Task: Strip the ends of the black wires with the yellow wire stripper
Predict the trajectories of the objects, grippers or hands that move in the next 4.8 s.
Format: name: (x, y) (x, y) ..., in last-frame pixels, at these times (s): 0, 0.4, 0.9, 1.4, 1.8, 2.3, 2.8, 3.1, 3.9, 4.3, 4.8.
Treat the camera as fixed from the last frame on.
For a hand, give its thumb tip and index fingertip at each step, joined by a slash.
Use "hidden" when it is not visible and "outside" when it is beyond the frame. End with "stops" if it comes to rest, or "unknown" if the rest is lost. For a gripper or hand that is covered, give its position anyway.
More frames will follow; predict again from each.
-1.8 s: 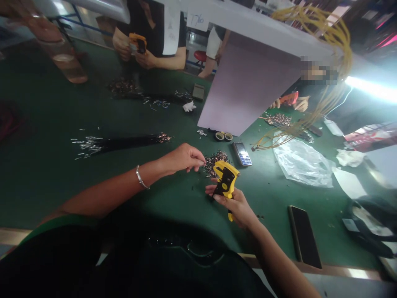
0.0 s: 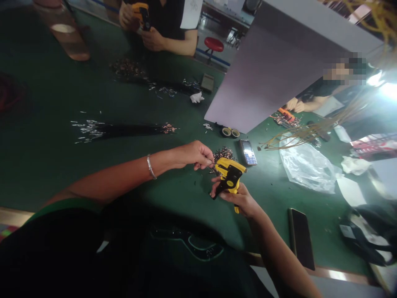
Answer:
yellow and black wire stripper: (231, 178) (229, 179) (227, 179) (225, 179) (225, 179) (223, 180) (222, 178) (220, 176) (228, 177) (237, 176) (245, 170)
thin black wire: (213, 164) (212, 164) (210, 163) (209, 162) (208, 162) (208, 163) (208, 161) (205, 159) (206, 159) (208, 157) (212, 161)
left hand: (210, 166)/(212, 167) (209, 166)/(211, 168) (206, 166)/(210, 167) (204, 165)/(207, 167) (204, 164)/(206, 166) (200, 164)/(208, 164) (204, 163)/(206, 165) (201, 160)/(204, 164) (205, 160)/(205, 162) (207, 159)/(207, 160) (210, 161)/(213, 162)
right hand: (220, 195)/(214, 182) (219, 194)/(213, 183) (216, 193)/(212, 184) (214, 192)/(211, 186) (211, 191)/(212, 190) (208, 192)/(212, 193) (208, 189)/(212, 190) (207, 186)/(213, 187) (218, 197)/(214, 187) (228, 198)/(218, 185) (226, 185)/(225, 175)

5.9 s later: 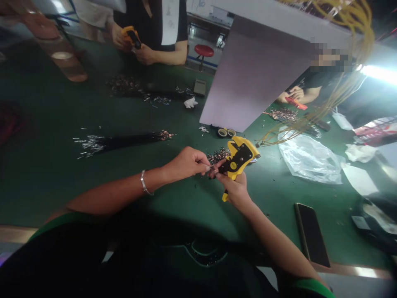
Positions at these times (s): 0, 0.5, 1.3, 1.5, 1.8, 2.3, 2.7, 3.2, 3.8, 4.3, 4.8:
yellow and black wire stripper: (236, 162) (236, 158) (224, 172) (222, 171) (224, 170) (224, 168) (222, 169) (219, 170) (219, 172) (215, 172) (212, 170)
thin black wire: (210, 167) (207, 159) (205, 156) (205, 158) (206, 165) (208, 170) (207, 170) (207, 173) (208, 174) (210, 173) (210, 170)
left hand: (207, 168)/(209, 172) (207, 159)/(207, 162) (205, 158)/(204, 158) (205, 160)/(205, 159) (208, 165)/(207, 164) (210, 169)/(208, 168) (210, 168)/(206, 169) (211, 172)/(209, 172) (210, 174)/(211, 174) (210, 176)/(214, 175) (208, 178)/(210, 177)
right hand: (216, 173)/(218, 169) (221, 166)/(222, 162) (212, 187)/(213, 175) (213, 191)/(212, 173) (215, 193)/(213, 172) (215, 191)/(211, 175) (213, 190)/(211, 174) (210, 189)/(209, 180) (210, 188)/(210, 183) (214, 188)/(213, 177) (213, 189)/(214, 176)

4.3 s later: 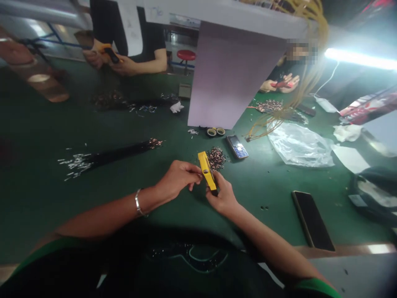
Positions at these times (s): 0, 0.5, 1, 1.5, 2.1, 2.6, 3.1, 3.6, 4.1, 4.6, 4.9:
yellow and black wire stripper: (208, 174) (207, 172) (208, 171) (220, 171) (220, 174) (217, 174) (214, 174) (209, 176) (212, 179) stops
thin black wire: (200, 175) (200, 172) (200, 169) (201, 167) (195, 162) (198, 169) (202, 172) hidden hidden hidden hidden
left hand: (202, 179)/(205, 178) (200, 181)/(201, 180) (200, 180)/(202, 181) (200, 168)/(201, 167) (196, 161)/(195, 162) (201, 168)/(198, 169) (203, 172)/(203, 174) (203, 178)/(206, 180) (204, 184)/(200, 189) (205, 186)/(202, 190) (201, 186)/(202, 189)
right hand: (208, 191)/(206, 180) (208, 191)/(207, 178) (209, 190)/(208, 183) (212, 191)/(208, 177) (215, 197)/(207, 179) (213, 195)/(206, 178) (211, 196)/(205, 179) (206, 194)/(205, 184) (212, 194)/(212, 173) (212, 195)/(212, 176) (212, 193)/(212, 179)

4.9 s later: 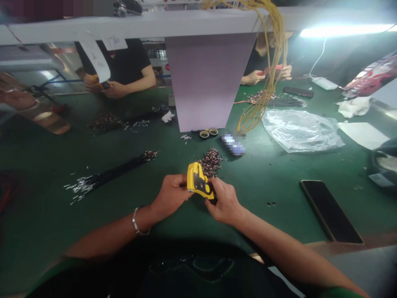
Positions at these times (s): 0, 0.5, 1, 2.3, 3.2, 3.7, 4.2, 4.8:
yellow and black wire stripper: (202, 183) (200, 182) (203, 180) (197, 194) (200, 194) stops
small keypad mobile phone: (233, 145) (233, 145) (233, 145) (233, 145) (230, 142) (240, 151) stops
left hand: (193, 192)/(194, 194) (192, 190)/(189, 195) (197, 183)/(196, 186) (190, 171)/(189, 172) (190, 169)/(189, 170) stops
right hand: (209, 197)/(205, 182) (209, 198)/(205, 189) (207, 196)/(207, 194) (203, 204)/(209, 196) (229, 150)/(237, 141) (238, 159)/(245, 153) (242, 169)/(240, 159) (242, 168)/(238, 160)

